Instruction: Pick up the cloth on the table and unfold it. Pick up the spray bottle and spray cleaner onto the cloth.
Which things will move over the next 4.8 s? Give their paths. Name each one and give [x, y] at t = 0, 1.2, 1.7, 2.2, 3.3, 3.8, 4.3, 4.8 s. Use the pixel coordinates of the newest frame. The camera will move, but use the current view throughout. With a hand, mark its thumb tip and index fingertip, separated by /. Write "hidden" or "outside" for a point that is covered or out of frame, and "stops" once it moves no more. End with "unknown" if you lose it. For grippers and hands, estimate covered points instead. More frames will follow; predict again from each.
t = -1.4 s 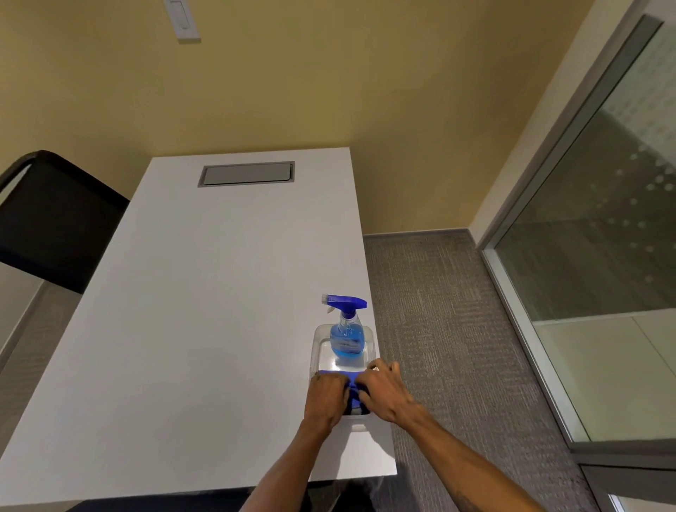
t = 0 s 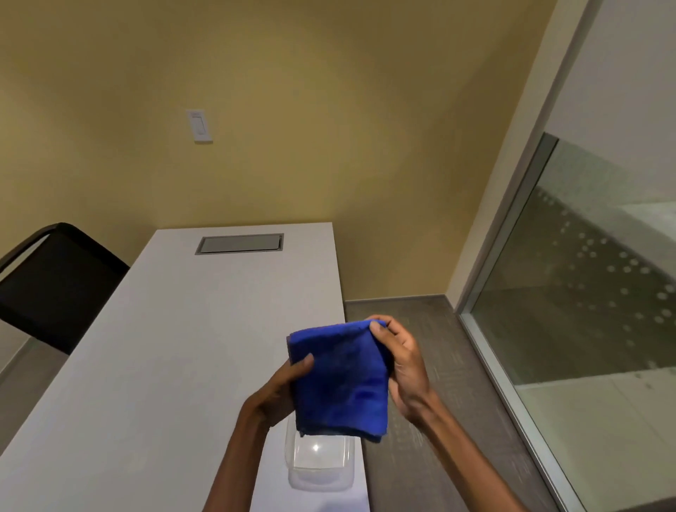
blue microfiber cloth: [340, 381] [260, 399] [300, 343] [376, 306] [402, 308] [398, 308] [398, 309] [369, 308]
spray bottle of blue cleaner: hidden [322, 379] [370, 363] [407, 407] [450, 411] [477, 415] [464, 411] [408, 391]
left hand: [325, 365]/[334, 352] [244, 372]/[260, 378] [278, 312]/[297, 317] [354, 266]/[380, 278] [378, 266]/[404, 277] [369, 266]/[394, 276] [376, 269]/[396, 285] [341, 272]/[363, 283]
right hand: [369, 328]/[365, 329] [317, 365]/[322, 355] [344, 312]/[360, 306] [390, 322]/[385, 324] [418, 324]/[428, 338] [446, 324]/[453, 337] [429, 322]/[438, 337] [382, 326]/[382, 324]

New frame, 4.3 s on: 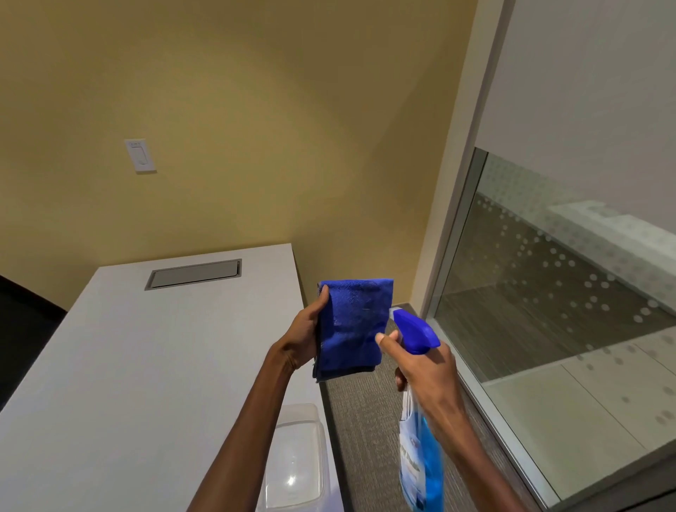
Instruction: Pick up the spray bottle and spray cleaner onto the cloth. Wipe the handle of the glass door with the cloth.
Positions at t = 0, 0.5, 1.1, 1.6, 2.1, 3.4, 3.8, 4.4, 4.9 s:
blue microfiber cloth: [353, 326] [325, 329] [253, 318] [265, 315] [280, 315] [642, 389] outside outside outside
spray bottle of blue cleaner: [419, 420] [365, 409] [281, 408] [282, 408] [283, 411] hidden hidden hidden hidden
left hand: [328, 289]/[350, 303] [294, 296]/[317, 304] [216, 293]/[242, 296] [228, 289]/[253, 292] [244, 288]/[270, 290] [643, 311]/outside outside outside outside
right hand: [380, 336]/[389, 350] [336, 346]/[336, 344] [267, 405]/[258, 393] [277, 415]/[269, 400] [300, 399]/[290, 376] outside/[661, 370] outside outside outside

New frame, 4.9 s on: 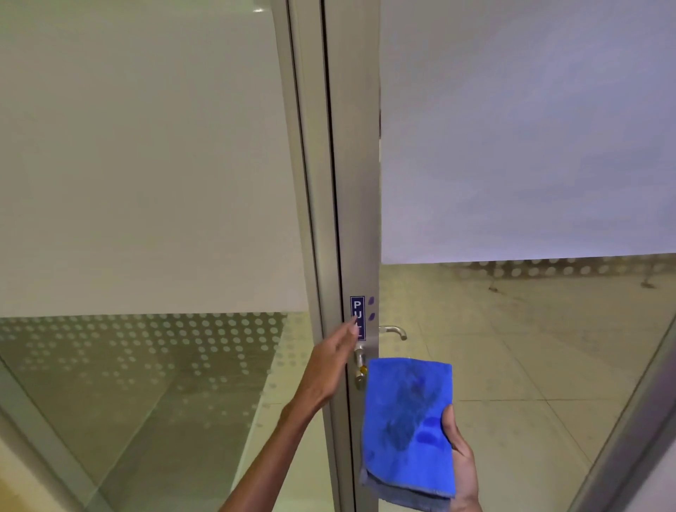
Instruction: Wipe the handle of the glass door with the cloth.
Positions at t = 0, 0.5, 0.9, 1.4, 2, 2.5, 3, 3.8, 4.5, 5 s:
blue microfiber cloth: [409, 431] [405, 408] [402, 401] [399, 375] [377, 301] [387, 312] [392, 328] [390, 364] [389, 359] [398, 360]
left hand: [357, 325]/[356, 311] [352, 248]/[349, 214] [338, 223]/[326, 188] stops
right hand: [431, 396]/[388, 392] [418, 389]/[387, 387] [418, 383]/[387, 386] [396, 355]/[405, 354] [355, 309]/[368, 285] [368, 328]/[366, 301] [375, 350]/[367, 326] [366, 363]/[360, 348] [369, 383]/[358, 379] [390, 382]/[371, 375]

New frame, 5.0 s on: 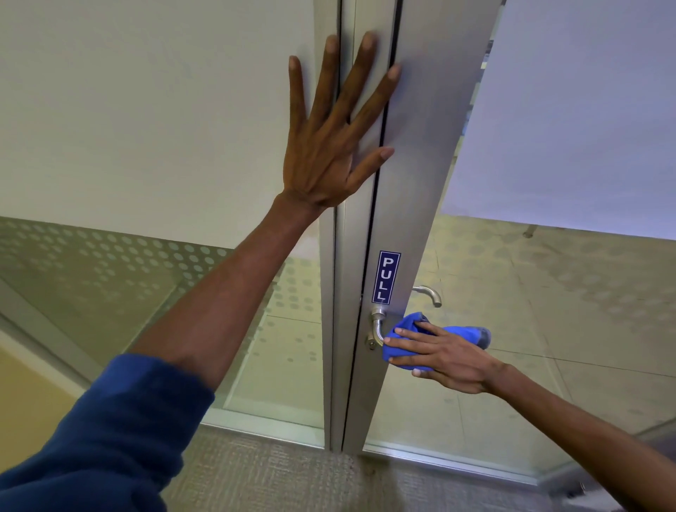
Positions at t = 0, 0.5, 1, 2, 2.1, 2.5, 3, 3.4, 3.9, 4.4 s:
blue microfiber cloth: [429, 340] [435, 346] [419, 353] [393, 340] [397, 341] [404, 340] [430, 343] [431, 356] [406, 364] [359, 368]
right hand: [413, 366]/[389, 351] [427, 366]/[405, 357] [419, 349]/[406, 333] [363, 353]/[370, 328] [367, 360]/[369, 333] [385, 369]/[373, 343] [435, 370]/[411, 353] [427, 373]/[409, 357] [388, 368]/[379, 348] [359, 355]/[357, 330]

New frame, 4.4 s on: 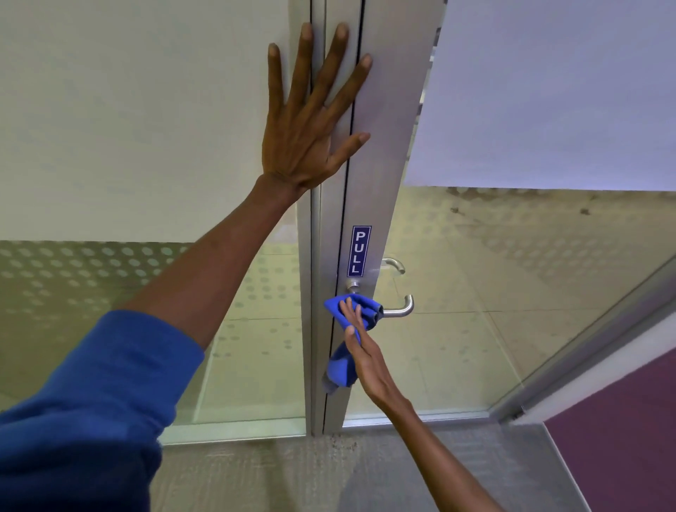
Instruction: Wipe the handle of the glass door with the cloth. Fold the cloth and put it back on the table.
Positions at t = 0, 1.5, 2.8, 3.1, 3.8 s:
blue microfiber cloth: [351, 333] [509, 470] outside outside hidden
left hand: [369, 126]/[356, 53] [470, 463]/[474, 426] outside outside unknown
right hand: [349, 321]/[342, 301] [564, 433]/[519, 409] outside/[538, 503] outside unknown

